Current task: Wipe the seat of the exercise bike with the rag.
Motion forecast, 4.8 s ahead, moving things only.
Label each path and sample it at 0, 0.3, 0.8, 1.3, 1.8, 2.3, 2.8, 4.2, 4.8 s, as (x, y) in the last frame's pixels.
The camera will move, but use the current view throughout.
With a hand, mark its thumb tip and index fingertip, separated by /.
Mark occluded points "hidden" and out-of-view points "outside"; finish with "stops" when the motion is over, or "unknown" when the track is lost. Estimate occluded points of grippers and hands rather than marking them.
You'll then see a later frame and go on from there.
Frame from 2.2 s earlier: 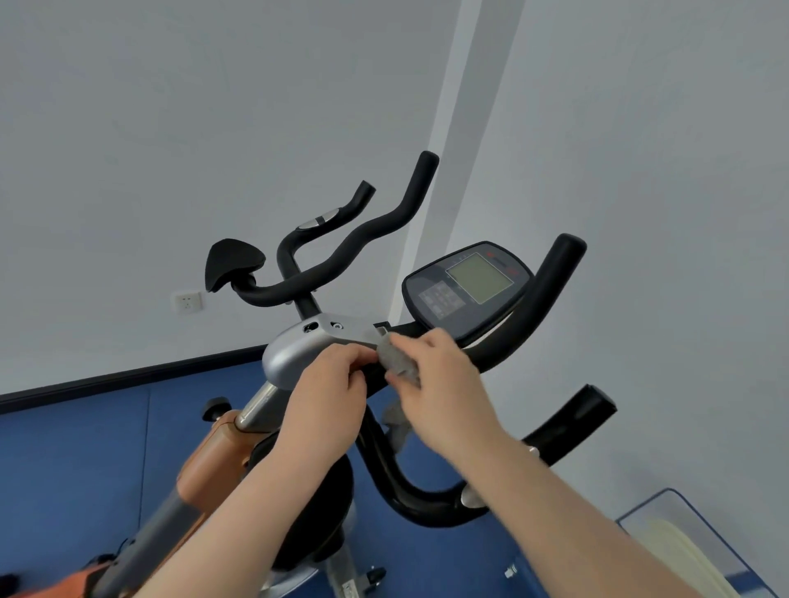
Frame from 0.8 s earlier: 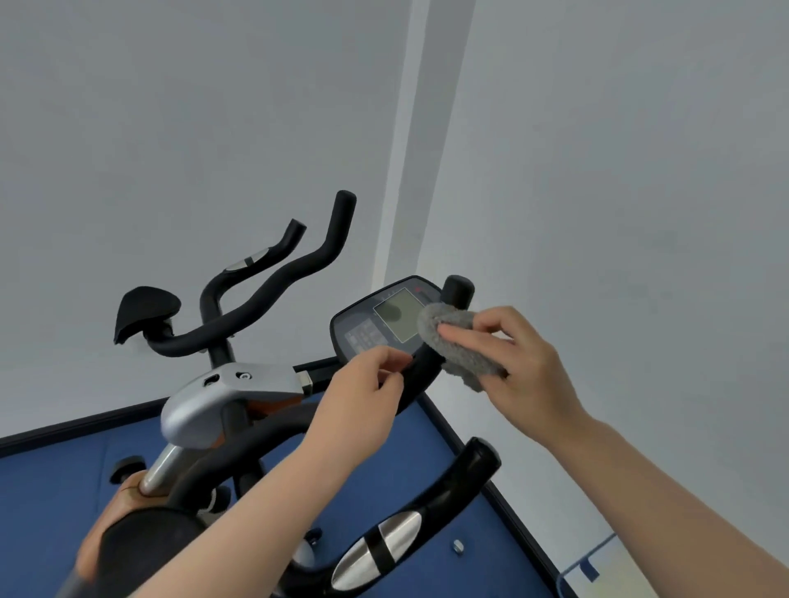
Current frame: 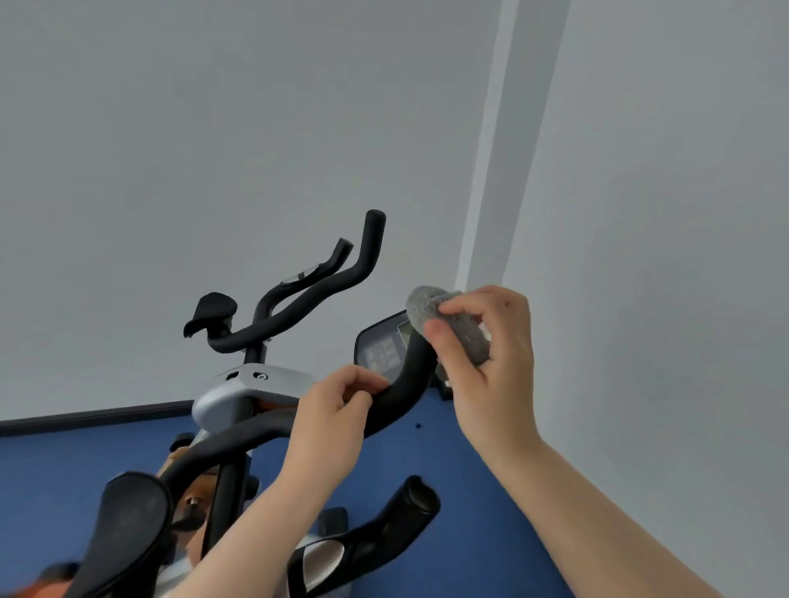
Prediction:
gray rag: (446, 321) (452, 371) (462, 324) (442, 392) (468, 293) (404, 333) (375, 402) (281, 426) (359, 409)
left hand: (358, 400)/(390, 387) (360, 396)/(391, 387) (358, 398)/(389, 389) (358, 398)/(387, 388) (360, 394)/(389, 387) (352, 406)/(385, 391) (311, 418)/(337, 408) (228, 434)/(258, 405) (234, 430)/(260, 400)
right hand: (435, 322)/(442, 311) (441, 375)/(454, 359) (457, 323)/(476, 300) (451, 367)/(458, 358) (469, 269)/(472, 238) (393, 346)/(396, 315) (360, 388)/(359, 359) (277, 400)/(282, 374) (362, 398)/(341, 371)

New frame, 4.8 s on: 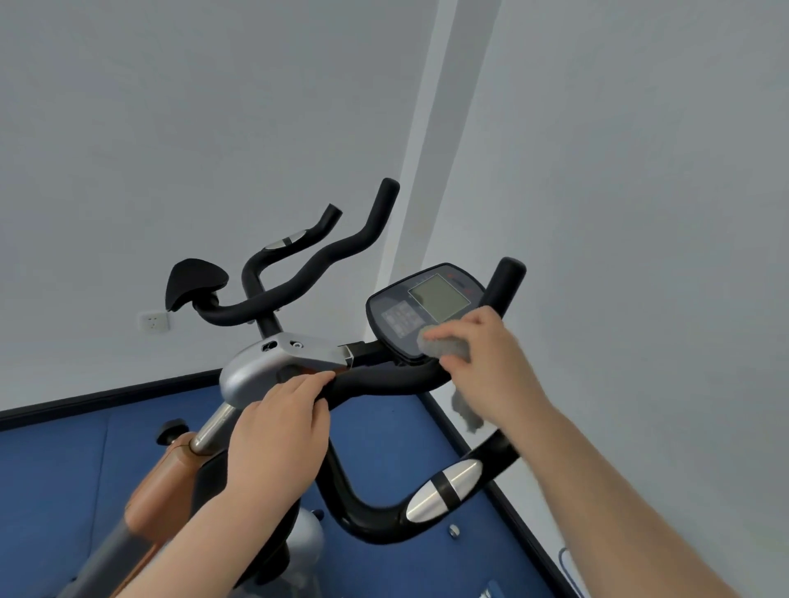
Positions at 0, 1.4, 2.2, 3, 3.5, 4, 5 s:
gray rag: (449, 358) (511, 338) (524, 322) (553, 283) (453, 344) (395, 371) (333, 470)
left hand: (319, 393)/(330, 364) (470, 348)/(503, 323) (465, 364)/(490, 324) (463, 378)/(484, 328) (398, 379)/(420, 358) (276, 432)/(302, 414) (241, 435)/(265, 438)
right hand: (449, 349)/(425, 328) (506, 349)/(497, 335) (521, 315)/(540, 298) (559, 264)/(577, 243) (463, 343)/(435, 329) (389, 351)/(372, 326) (334, 464)/(311, 459)

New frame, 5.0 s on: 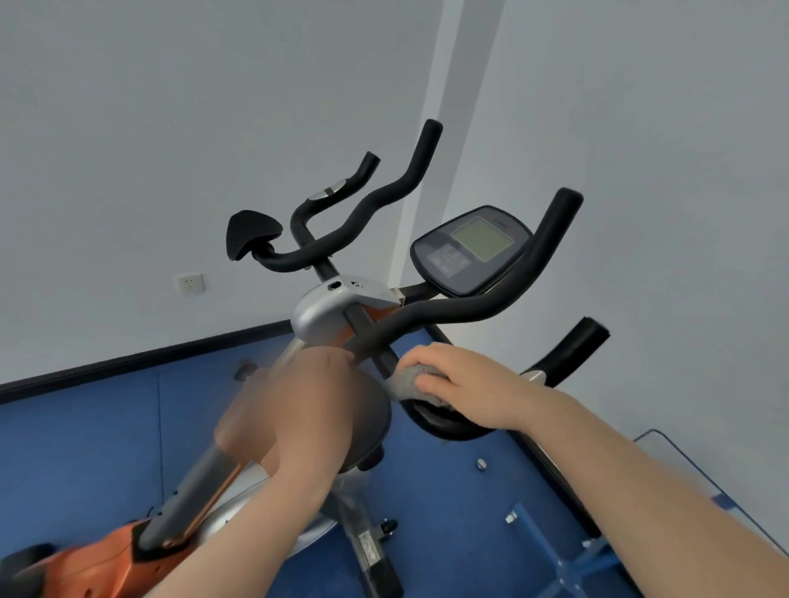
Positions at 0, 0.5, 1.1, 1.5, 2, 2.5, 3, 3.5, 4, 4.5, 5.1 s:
gray rag: (413, 382) (414, 390) (503, 384) (510, 390) (570, 340) (632, 356) (565, 366) (643, 369) (588, 363) (533, 406) (421, 405)
left hand: (333, 355)/(354, 357) (335, 354)/(356, 359) (335, 354)/(358, 359) (402, 375)/(439, 363) (482, 388)/(510, 389) (487, 389)/(510, 387) (479, 390)/(509, 388) (472, 391)/(501, 388) (477, 389)/(504, 385) (490, 405)/(529, 387) (344, 397)/(342, 346)
right hand: (414, 378)/(393, 375) (405, 384)/(392, 377) (482, 400)/(484, 400) (485, 429)/(479, 407) (571, 364)/(558, 345) (597, 358)/(662, 334) (540, 386)/(540, 369) (620, 356)/(629, 343) (613, 360)/(600, 329) (547, 395)/(555, 368) (399, 436)/(409, 402)

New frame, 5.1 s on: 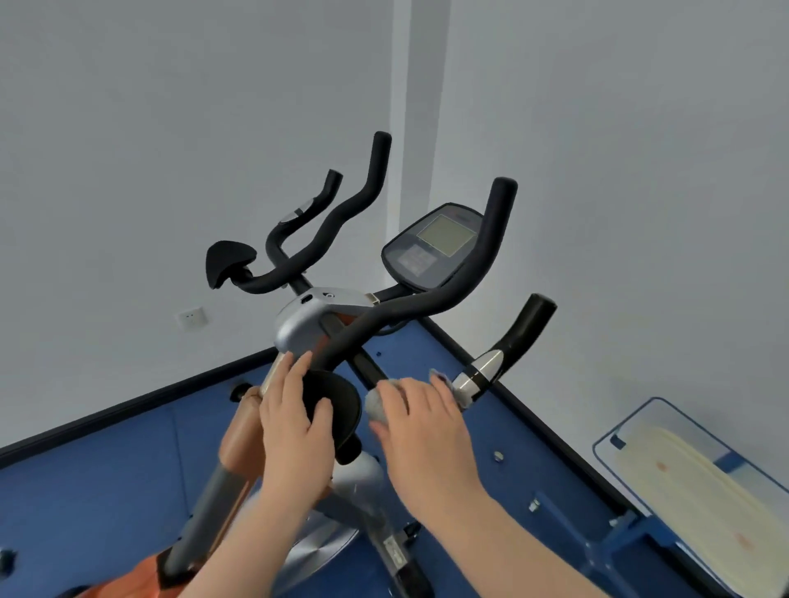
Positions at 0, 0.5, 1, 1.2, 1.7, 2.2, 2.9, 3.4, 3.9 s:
gray rag: (388, 398) (376, 400) (374, 401) (365, 386) (390, 408) (389, 389) (369, 378) (476, 377) (497, 346)
right hand: (369, 429)/(378, 397) (367, 391)/(372, 373) (370, 411)/(349, 380) (359, 373)/(342, 359) (371, 394)/(356, 387) (397, 367)/(374, 366) (363, 366)/(345, 366) (495, 375)/(447, 347) (508, 351)/(491, 336)

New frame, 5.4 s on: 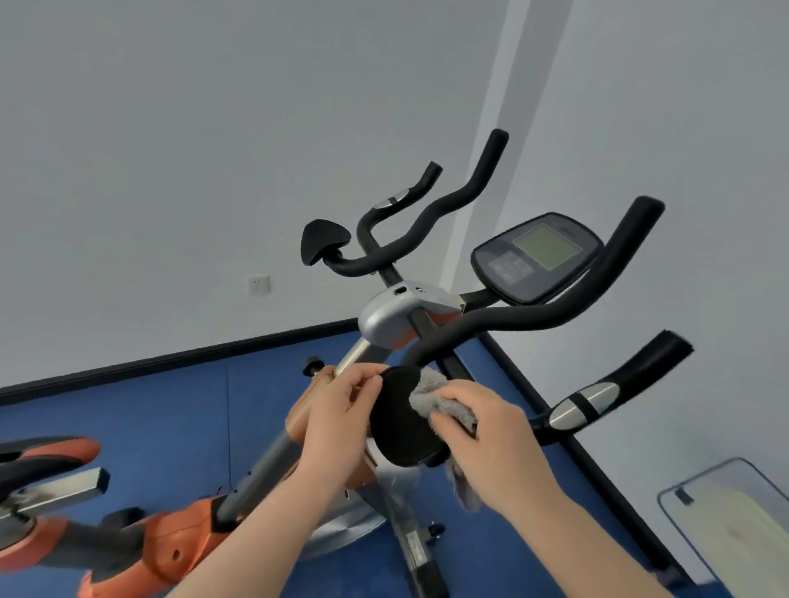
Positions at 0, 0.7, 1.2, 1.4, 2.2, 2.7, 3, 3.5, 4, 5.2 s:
gray rag: (441, 413) (416, 394) (402, 410) (408, 399) (428, 328) (436, 344) (463, 353) (461, 353) (471, 340) (527, 299)
left hand: (378, 379)/(394, 368) (378, 380)/(390, 377) (378, 379)/(391, 375) (379, 381)/(393, 375) (404, 379)/(395, 375) (408, 360)/(408, 364) (410, 348)/(422, 345) (410, 354)/(419, 344) (408, 354)/(420, 345) (438, 339)/(452, 313)
right hand: (431, 413)/(422, 402) (405, 427)/(404, 397) (411, 424)/(397, 407) (404, 429)/(393, 407) (419, 334)/(420, 320) (434, 345)/(421, 334) (450, 319)/(438, 317) (453, 318)/(441, 319) (475, 322)/(459, 306) (527, 324)/(514, 301)

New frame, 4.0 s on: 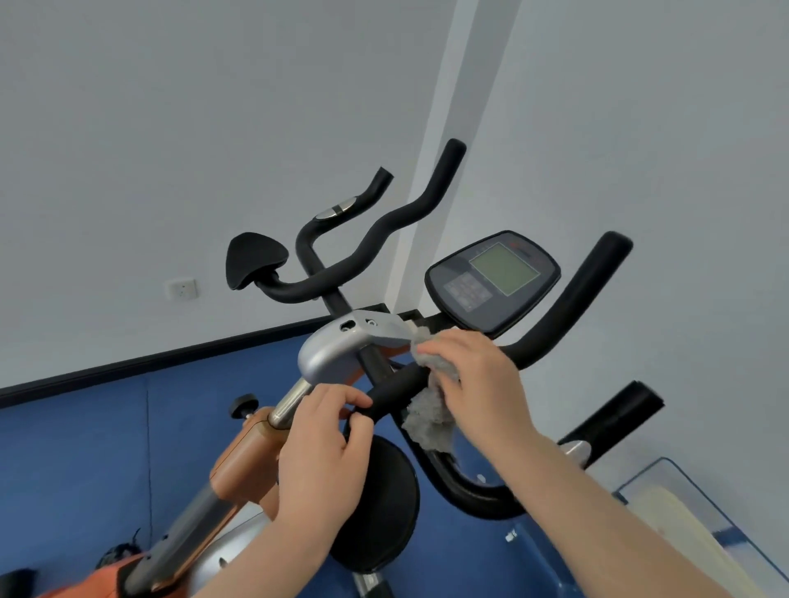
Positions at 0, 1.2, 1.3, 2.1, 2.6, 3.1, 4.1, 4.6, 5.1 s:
gray rag: (432, 388) (491, 337) (461, 331) (500, 343) (561, 278) (525, 323) (488, 355) (439, 344) (441, 444)
left hand: (359, 413)/(373, 402) (394, 391)/(409, 358) (393, 392)/(410, 359) (392, 395)/(408, 362) (392, 392)/(405, 358) (392, 390)/(405, 357) (390, 395)/(404, 361) (375, 401)/(390, 378) (363, 415)/(379, 398)
right hand: (436, 367)/(417, 348) (491, 366)/(476, 339) (477, 376)/(451, 350) (506, 342)/(494, 317) (578, 300)/(556, 273) (525, 329)/(531, 307) (474, 350)/(487, 343) (435, 350)/(434, 324) (435, 460)/(422, 444)

